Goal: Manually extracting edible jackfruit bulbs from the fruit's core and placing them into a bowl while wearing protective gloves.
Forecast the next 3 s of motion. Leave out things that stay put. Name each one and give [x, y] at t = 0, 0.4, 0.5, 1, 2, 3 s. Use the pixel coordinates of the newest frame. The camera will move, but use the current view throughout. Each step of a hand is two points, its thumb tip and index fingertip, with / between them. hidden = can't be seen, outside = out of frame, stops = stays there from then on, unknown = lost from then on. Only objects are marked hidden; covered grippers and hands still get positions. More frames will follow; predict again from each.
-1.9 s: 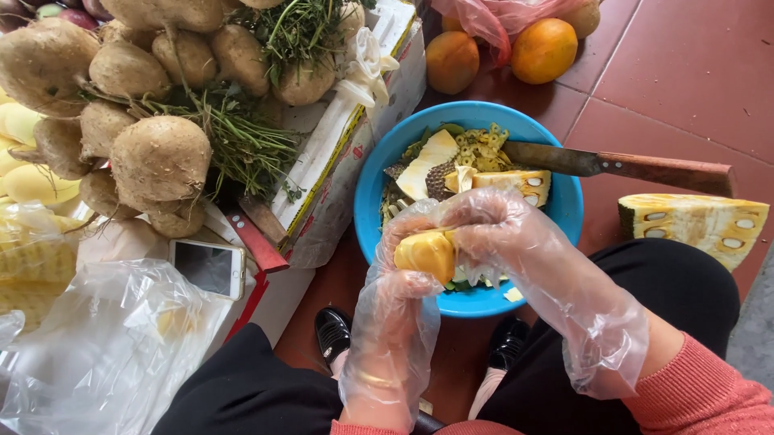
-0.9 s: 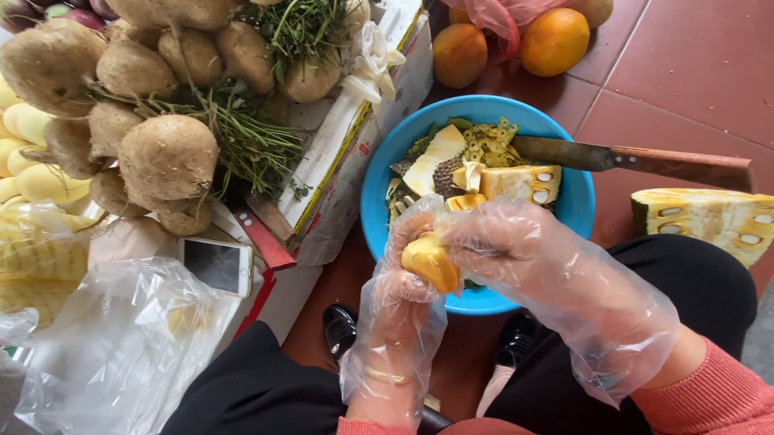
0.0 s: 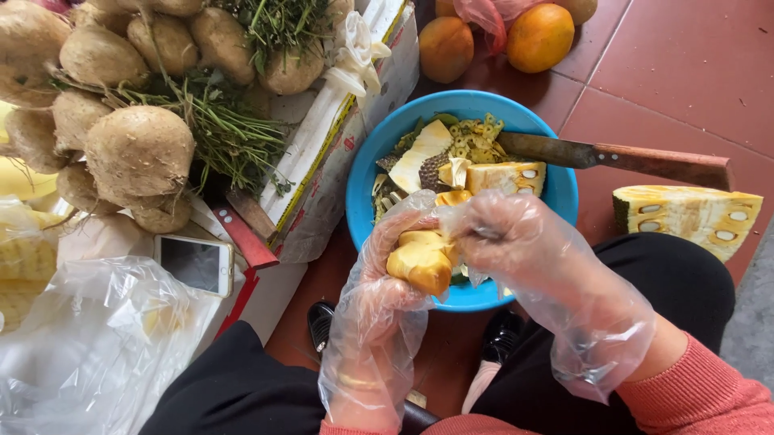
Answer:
large yellow jackfruit bulb: [421, 261] [424, 257] [428, 258] [440, 264] [434, 258] [330, 245]
left hand: [425, 304]/[428, 219] [432, 299]/[422, 211] [428, 301]/[427, 211] [440, 303]/[435, 215] [441, 291]/[436, 198] [308, 285]/[314, 210]
right hand: [464, 248]/[457, 250] [463, 251]/[451, 238] [463, 249]/[454, 240] [464, 251]/[452, 228] [463, 250]/[444, 215] [456, 212]/[455, 203]

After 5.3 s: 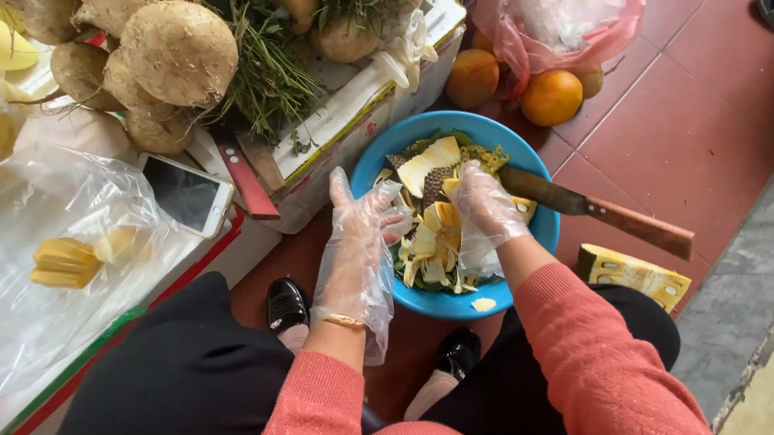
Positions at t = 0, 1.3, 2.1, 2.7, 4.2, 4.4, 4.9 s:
yellow jackfruit bulb with white fibres: [443, 217] [443, 217] [397, 199] [426, 198] [435, 218] [433, 218] [443, 224]
partly stripped jackfruit wedge: [505, 209] [476, 210] [493, 206] stops
left hand: [386, 187]/[335, 175] [366, 187]/[380, 194] [379, 199]/[390, 203] [400, 185]/[418, 199] [470, 274]/[429, 166] [449, 267]/[423, 203] [463, 269]/[444, 210]
right hand: [476, 181]/[482, 179] [459, 183]/[453, 168] [415, 201]/[401, 182] [424, 216]/[410, 180] [465, 253]/[462, 205] [502, 231]/[497, 198] [481, 251]/[484, 237]

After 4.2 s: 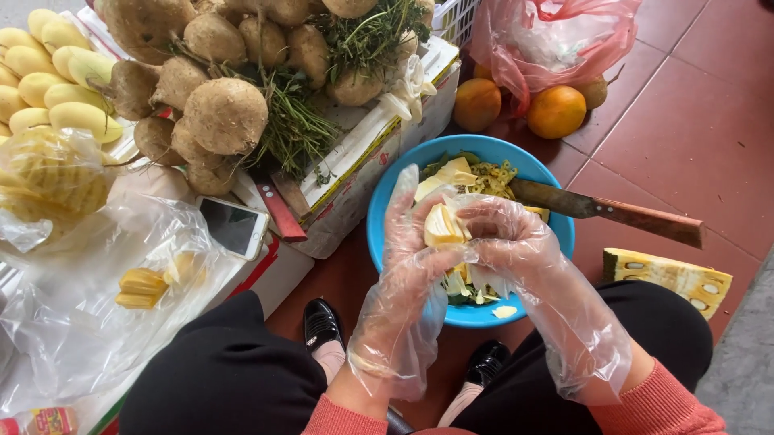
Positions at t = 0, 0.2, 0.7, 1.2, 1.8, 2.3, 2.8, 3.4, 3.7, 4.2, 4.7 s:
yellow jackfruit bulb with white fibres: [444, 227] [438, 226] [446, 232] [446, 236] [446, 237] [456, 244] [461, 274] [454, 280] [455, 283] [452, 286] [453, 280]
left hand: [468, 267]/[424, 182] [451, 263]/[425, 213] [464, 264]/[442, 216] [473, 261]/[454, 214] [474, 257]/[451, 217] [439, 250]/[454, 220] [446, 269]/[463, 215] [455, 275]/[462, 220] [452, 268]/[459, 221] [446, 266]/[454, 226] [447, 258]/[446, 225]
right hand: [474, 255]/[466, 213] [497, 229]/[489, 202] [477, 247]/[478, 235] [479, 248]/[476, 238] [490, 241]/[483, 231] [492, 234]/[492, 227] [481, 273]/[469, 258] [473, 277]/[461, 268] [469, 278]/[461, 269] [462, 287]/[460, 278] [467, 267]/[456, 263]

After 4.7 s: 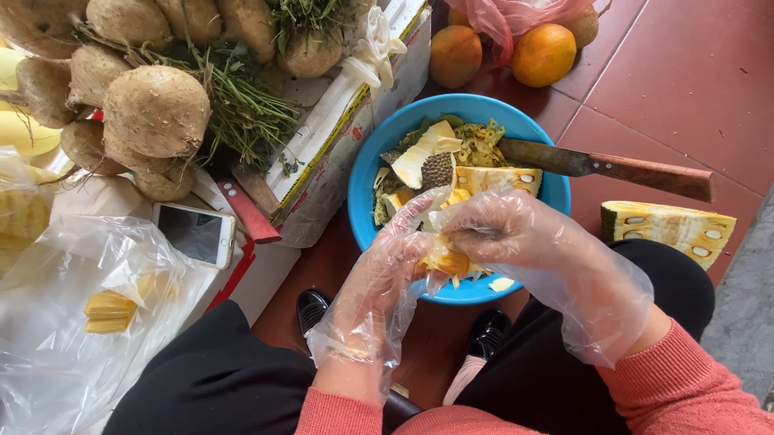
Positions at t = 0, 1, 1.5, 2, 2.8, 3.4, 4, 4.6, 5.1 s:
yellow jackfruit bulb with white fibres: [446, 256] [444, 264] [450, 255] [451, 253] [437, 230] [440, 230] [434, 231] [439, 233] [446, 225]
left hand: [434, 244]/[433, 199] [442, 253]/[434, 201] [440, 270]/[437, 197] [438, 266]/[430, 198] [457, 270]/[440, 210] [446, 259]/[446, 220] [451, 262]/[433, 213] [437, 246]/[428, 205] [488, 239]/[467, 195]
right hand: [459, 246]/[446, 242] [453, 259]/[445, 250] [462, 245]/[446, 237] [463, 246]/[445, 232] [466, 235]/[460, 222] [469, 243]/[466, 235] [462, 240]/[451, 233] [478, 225]/[474, 206] [483, 226]/[470, 218]

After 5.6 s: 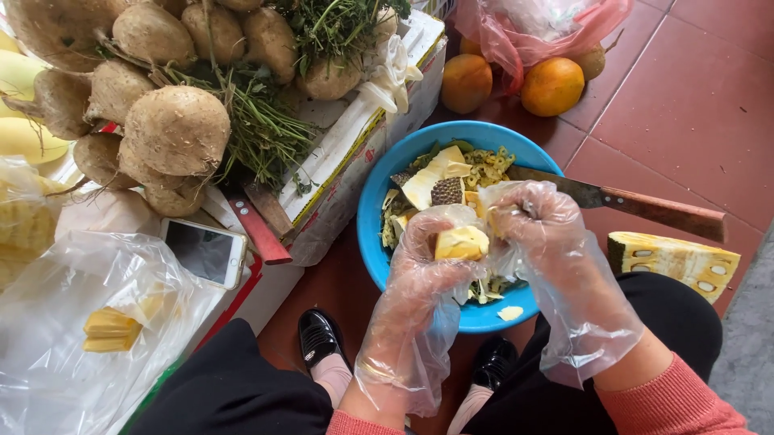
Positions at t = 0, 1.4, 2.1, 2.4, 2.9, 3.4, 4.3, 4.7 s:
yellow jackfruit bulb with white fibres: [461, 244] [456, 245] [451, 242] [456, 250] [455, 240] [446, 234] [431, 225] [437, 228]
left hand: [482, 280]/[450, 221] [491, 264]/[483, 212] [476, 261]/[489, 220] [462, 267]/[484, 215] [473, 256]/[486, 209] [469, 261]/[446, 196] [429, 239]/[419, 200] [446, 237]/[418, 201]
right hand: [492, 230]/[493, 214] [468, 251]/[464, 236] [473, 251]/[465, 246] [471, 253]/[465, 242] [474, 237]/[468, 227] [493, 223]/[483, 216] [454, 246]/[441, 221] [459, 236]/[444, 226]

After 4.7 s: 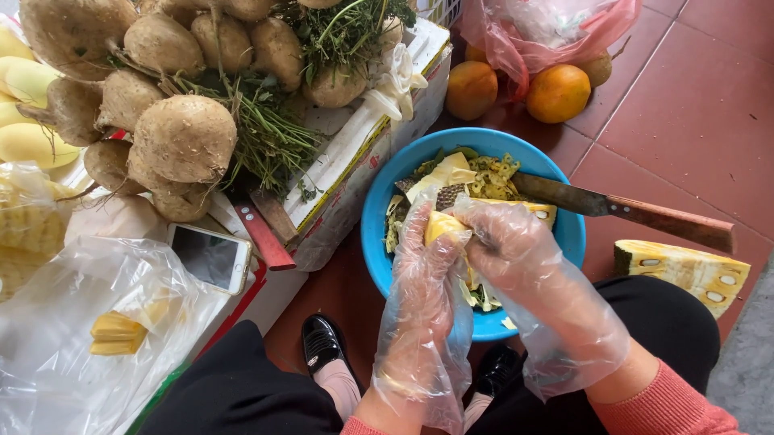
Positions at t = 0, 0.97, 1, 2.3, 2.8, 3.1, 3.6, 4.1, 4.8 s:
yellow jackfruit bulb with white fibres: [444, 230] [452, 237] [455, 239] [456, 270] [449, 260] [449, 252] [454, 264] [453, 270] [437, 244]
left hand: [453, 239]/[424, 203] [433, 212]/[443, 209] [432, 214]/[444, 214] [450, 249]/[450, 243] [467, 253]/[452, 244] [472, 252]/[454, 238] [468, 257]/[455, 248] [443, 248]/[448, 242] [424, 222]/[426, 221]
right hand: [466, 239]/[451, 228] [486, 235]/[478, 215] [488, 234]/[480, 215] [476, 263]/[456, 248] [459, 252]/[454, 242] [442, 258]/[445, 246] [465, 262]/[451, 250] [486, 253]/[463, 236] [465, 250]/[462, 247]

